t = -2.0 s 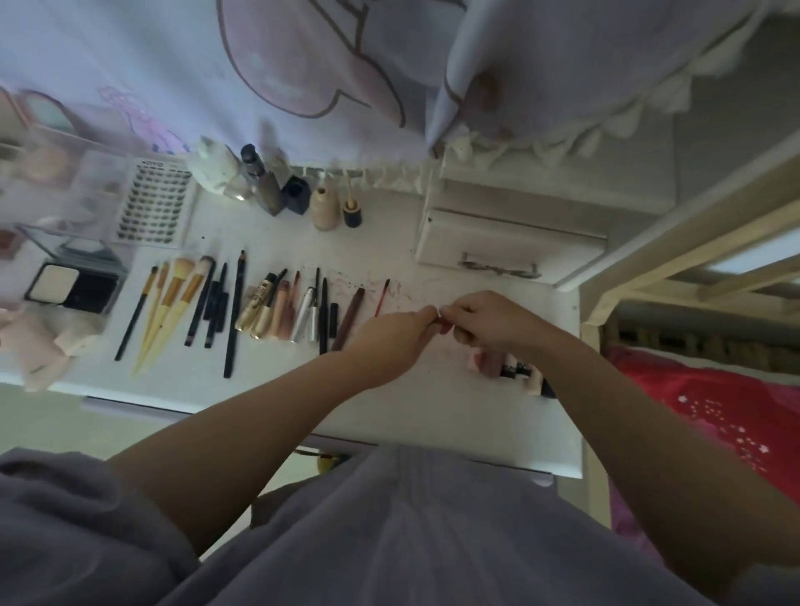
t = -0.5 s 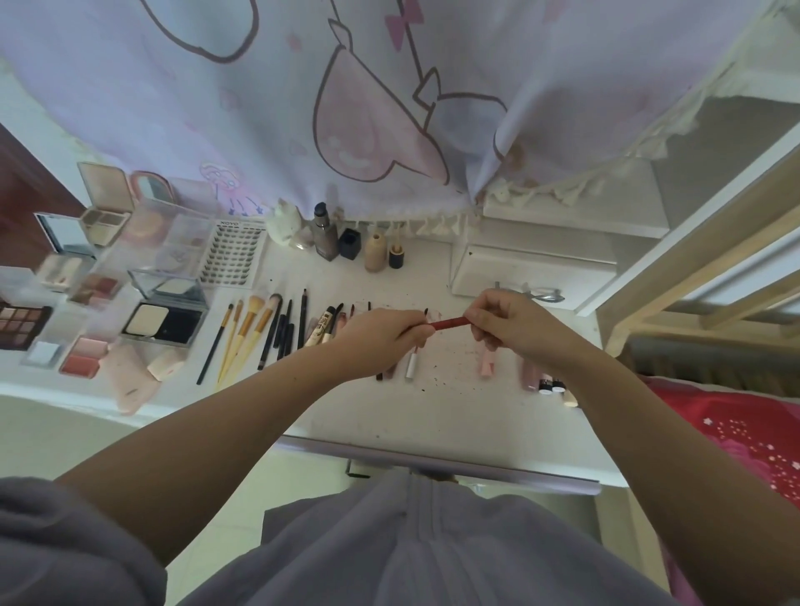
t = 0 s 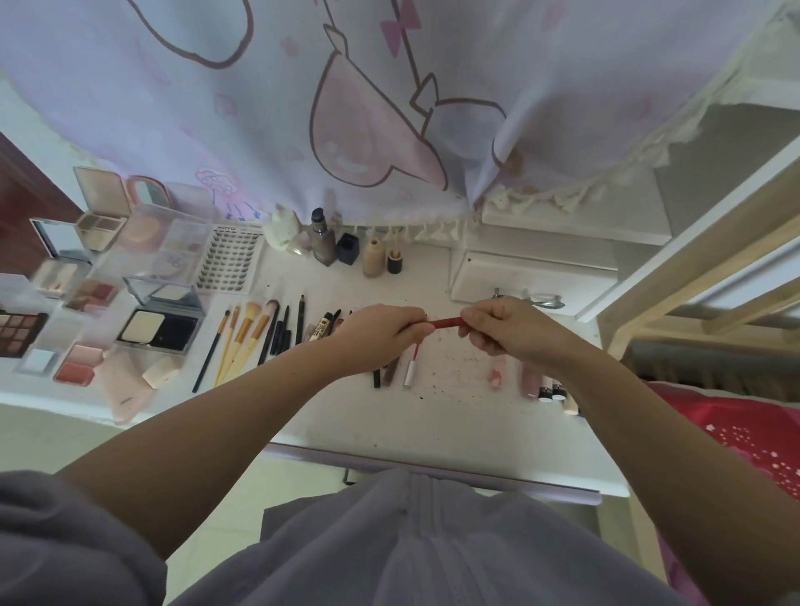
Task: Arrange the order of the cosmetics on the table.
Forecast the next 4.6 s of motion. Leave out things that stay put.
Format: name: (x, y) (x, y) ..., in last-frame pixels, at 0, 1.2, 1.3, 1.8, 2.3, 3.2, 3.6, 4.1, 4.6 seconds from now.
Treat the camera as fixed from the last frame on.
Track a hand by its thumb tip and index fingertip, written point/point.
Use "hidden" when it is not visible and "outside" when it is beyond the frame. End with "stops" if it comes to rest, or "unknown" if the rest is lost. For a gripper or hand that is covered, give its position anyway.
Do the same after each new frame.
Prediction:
red makeup pencil: (436, 324) (432, 312) (447, 302) (441, 348) (433, 327) stops
red pencil cap: (456, 321) (490, 304) (489, 300) (461, 353) (441, 358) hidden hidden hidden hidden
slim pink lipstick with silver sleeve: (496, 374) (496, 374) (496, 374) hidden hidden (472, 343) (463, 339) (455, 348) (455, 321)
peach-pink lipstick cap: hidden (500, 349) (500, 349) hidden hidden hidden hidden (471, 344) (501, 344)
left hand: (432, 322)/(415, 342) (426, 302)/(399, 335) (438, 294)/(423, 327) (430, 354)/(420, 368) (428, 341)/(417, 346) (468, 346)/(461, 347) (465, 340)/(453, 354) (464, 351)/(450, 357) (453, 326)/(449, 320)
right hand: (460, 310)/(457, 336) (494, 306)/(482, 305) (496, 300)/(481, 302) (460, 352)/(462, 370) (452, 339)/(461, 362) (468, 320)/(480, 354) (464, 331)/(468, 340) (465, 343)/(472, 347) (488, 337)/(489, 341)

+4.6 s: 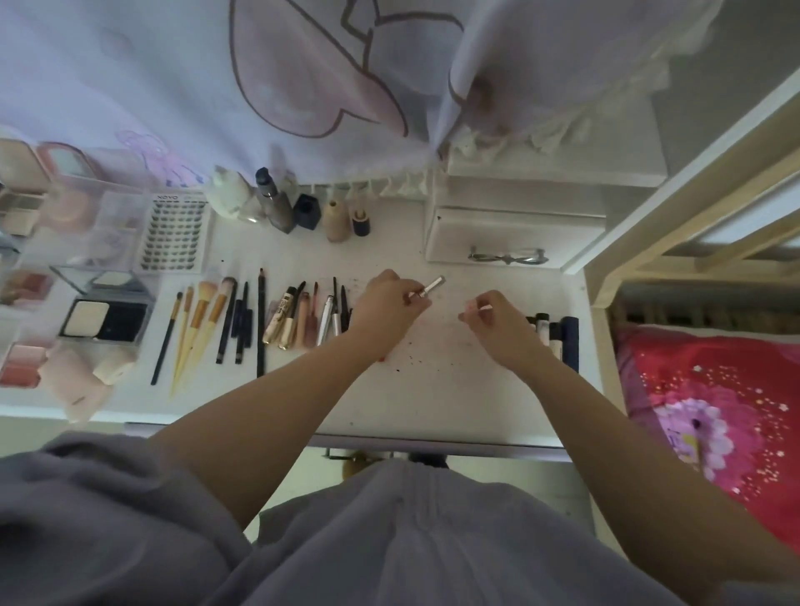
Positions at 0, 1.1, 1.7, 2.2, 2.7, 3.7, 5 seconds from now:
peach-pink lipstick cap: (479, 309) (449, 288) stops
mauve lip gloss tube: (512, 348) (512, 348) (490, 337) (471, 328) (448, 323) (385, 352) (419, 302)
mauve lip gloss applicator cap: hidden hidden hidden hidden (462, 316) (428, 342) (452, 305)
left hand: (426, 293)/(423, 287) (431, 303)/(422, 273) (511, 338)/(492, 330) (454, 332)/(452, 323) (444, 310)/(447, 332) (412, 323)/(418, 372) (423, 306)/(413, 302)
right hand: (465, 302)/(467, 306) (483, 294)/(472, 283) (503, 304)/(504, 313) (471, 299)/(474, 333) (459, 283)/(463, 318) (437, 336)/(425, 325) (441, 304)/(446, 295)

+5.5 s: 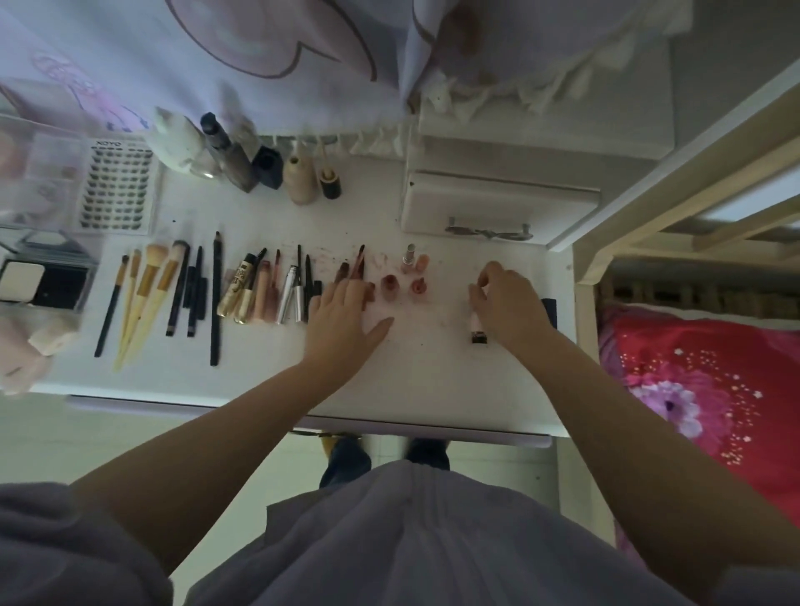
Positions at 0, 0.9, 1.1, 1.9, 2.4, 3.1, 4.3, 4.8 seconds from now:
pale pink lip tint bottle with black base: (478, 329) (447, 311) (448, 305) (436, 306) (429, 311) (371, 306) (383, 320) (383, 320)
black and white lip tint applicator cap: (475, 304) (460, 306) (461, 303) (464, 303) (459, 307) (469, 325) (405, 321) (405, 321)
pale pink lip tint bottle with black base: (513, 330) (513, 330) (513, 330) (513, 330) (513, 330) hidden hidden (496, 292)
left hand: (388, 315)/(368, 301) (451, 306)/(446, 321) (454, 303)/(448, 313) (449, 304)/(437, 320) (444, 309)/(439, 309) (377, 316)/(371, 301) (516, 323)/(503, 305) (496, 295)/(477, 289)
right hand: (474, 281)/(482, 279) (453, 291)/(452, 301) (453, 287)/(454, 312) (459, 285)/(458, 303) (451, 286)/(452, 306) (467, 333)/(462, 324) (510, 281)/(515, 285) (489, 265)/(509, 298)

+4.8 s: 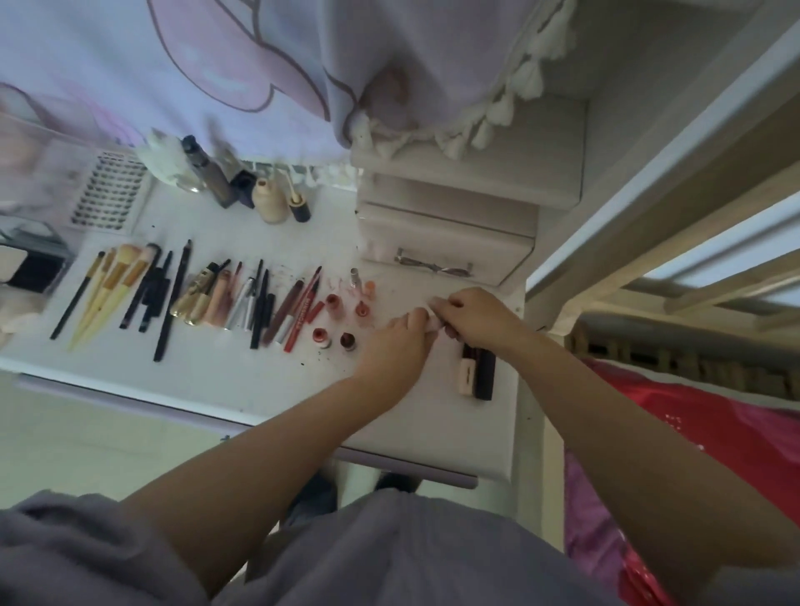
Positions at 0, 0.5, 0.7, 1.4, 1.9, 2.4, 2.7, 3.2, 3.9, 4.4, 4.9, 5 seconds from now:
pale pink lip tint bottle with black base: (431, 322) (402, 321) (392, 320) (395, 331) (399, 339) (409, 294) stops
black and white lip tint applicator cap: (441, 325) (423, 317) (415, 316) (419, 332) (460, 339) (435, 297) stops
beige lip gloss tube: (466, 377) (466, 377) (466, 377) (466, 377) (466, 377) (466, 377) (466, 377) (462, 363) (415, 319) (417, 329) stops
black lip gloss applicator cap: (469, 352) (469, 352) (469, 352) (469, 352) (469, 352) (469, 352) (469, 352) (458, 347) (437, 314) (438, 329) stops
left hand: (431, 324)/(418, 318) (410, 321)/(401, 328) (401, 318)/(388, 325) (403, 330)/(396, 329) (403, 338)/(395, 338) (408, 299)/(408, 295) (408, 312)/(397, 292) (464, 359)/(445, 359) (416, 303)/(414, 339) (423, 320)/(415, 346) stops
right hand: (426, 295)/(441, 329) (417, 297)/(424, 326) (410, 297)/(414, 317) (421, 314)/(415, 332) (456, 340)/(458, 331) (432, 298)/(432, 289) (442, 307)/(440, 289) (461, 333)/(463, 337) (436, 305)/(424, 307) (431, 302)/(424, 336) (438, 315)/(437, 335) (439, 320)/(433, 330)

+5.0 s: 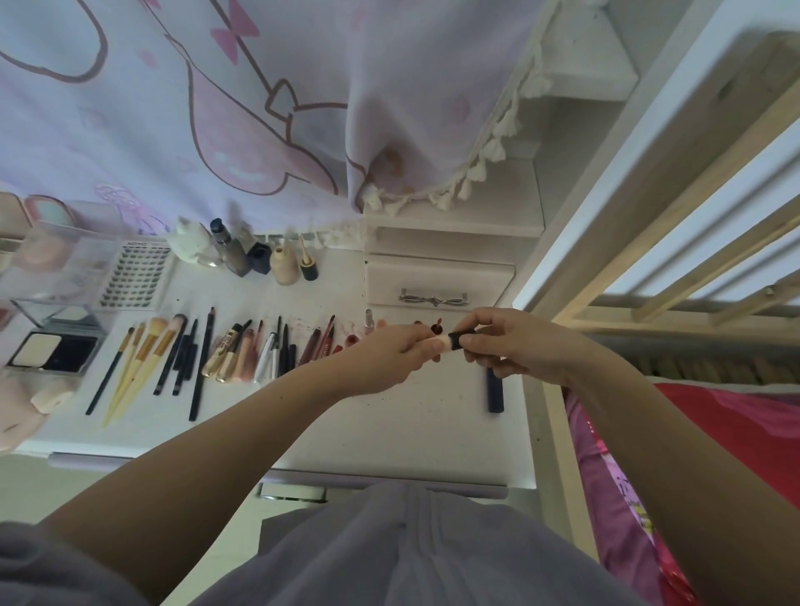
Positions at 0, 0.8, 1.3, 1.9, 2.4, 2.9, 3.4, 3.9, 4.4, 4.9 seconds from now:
beige lip gloss tube: (441, 342) (440, 344) (441, 342) (444, 343) (426, 346) (415, 373) (410, 362) stops
black lip gloss applicator cap: (459, 340) (461, 342) (459, 340) (465, 341) (489, 344) (463, 373) (432, 362) stops
dark navy lipstick: (495, 399) (495, 399) (495, 399) (495, 399) (495, 399) (495, 399) (495, 399) (485, 402) (494, 399) (428, 478)
dark navy lipstick cap: (494, 379) (494, 379) (494, 379) (494, 379) (494, 379) (494, 379) (494, 379) (491, 366) (499, 414) (511, 487)
left hand: (443, 338)/(440, 359) (441, 340)/(436, 361) (442, 338)/(438, 358) (445, 340)/(439, 362) (432, 346)/(425, 362) (424, 373)/(416, 375) (412, 364)/(407, 357) (479, 401)/(466, 405) (503, 396)/(506, 407) (440, 478)/(431, 484)
right hand: (455, 334)/(451, 343) (459, 326)/(456, 351) (458, 333)/(451, 334) (460, 337)/(453, 336) (485, 344)/(483, 342) (456, 375)/(457, 368) (430, 366)/(432, 354) (476, 369)/(487, 368) (481, 371)/(498, 396) (500, 481)/(485, 477)

